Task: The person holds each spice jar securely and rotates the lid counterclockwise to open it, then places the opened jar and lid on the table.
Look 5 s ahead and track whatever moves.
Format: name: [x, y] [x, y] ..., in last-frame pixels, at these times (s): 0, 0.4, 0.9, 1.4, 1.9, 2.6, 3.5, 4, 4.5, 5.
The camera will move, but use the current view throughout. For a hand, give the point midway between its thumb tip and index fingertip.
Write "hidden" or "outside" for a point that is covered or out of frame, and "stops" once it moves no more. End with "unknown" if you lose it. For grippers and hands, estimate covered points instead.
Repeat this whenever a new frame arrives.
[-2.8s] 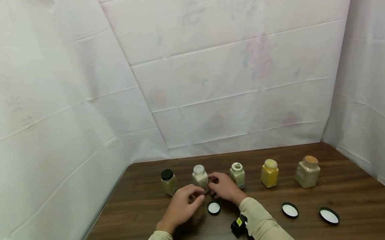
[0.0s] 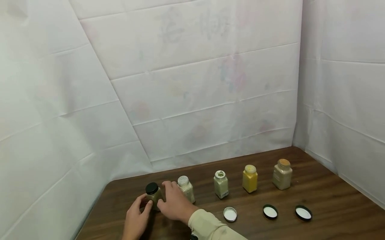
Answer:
right hand: [153, 193] [150, 187] [148, 187] [144, 189] stops

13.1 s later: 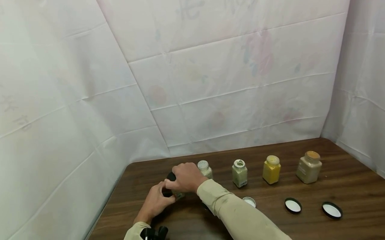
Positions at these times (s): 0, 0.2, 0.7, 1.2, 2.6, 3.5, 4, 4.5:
left hand: [169, 194] [169, 194] [166, 188] [166, 187] [167, 188] [166, 186] stops
right hand: [167, 181] [167, 180] [166, 177] [167, 178] [170, 178] [170, 175] [169, 177] [172, 174]

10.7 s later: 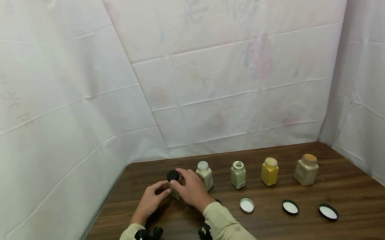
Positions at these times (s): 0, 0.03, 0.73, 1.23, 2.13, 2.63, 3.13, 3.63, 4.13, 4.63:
black lid of the olive-brown spice jar: [173, 175] [173, 175] [173, 175] [173, 175] [178, 178] [181, 191] [179, 201] [177, 205] [179, 208] [178, 212]
left hand: [166, 186] [166, 186] [165, 186] [166, 186] [165, 187] [165, 187] [165, 187] [163, 186] [161, 186] [158, 183]
right hand: [168, 175] [168, 175] [169, 176] [169, 176] [172, 179] [175, 192] [173, 203] [169, 208] [170, 210] [170, 212]

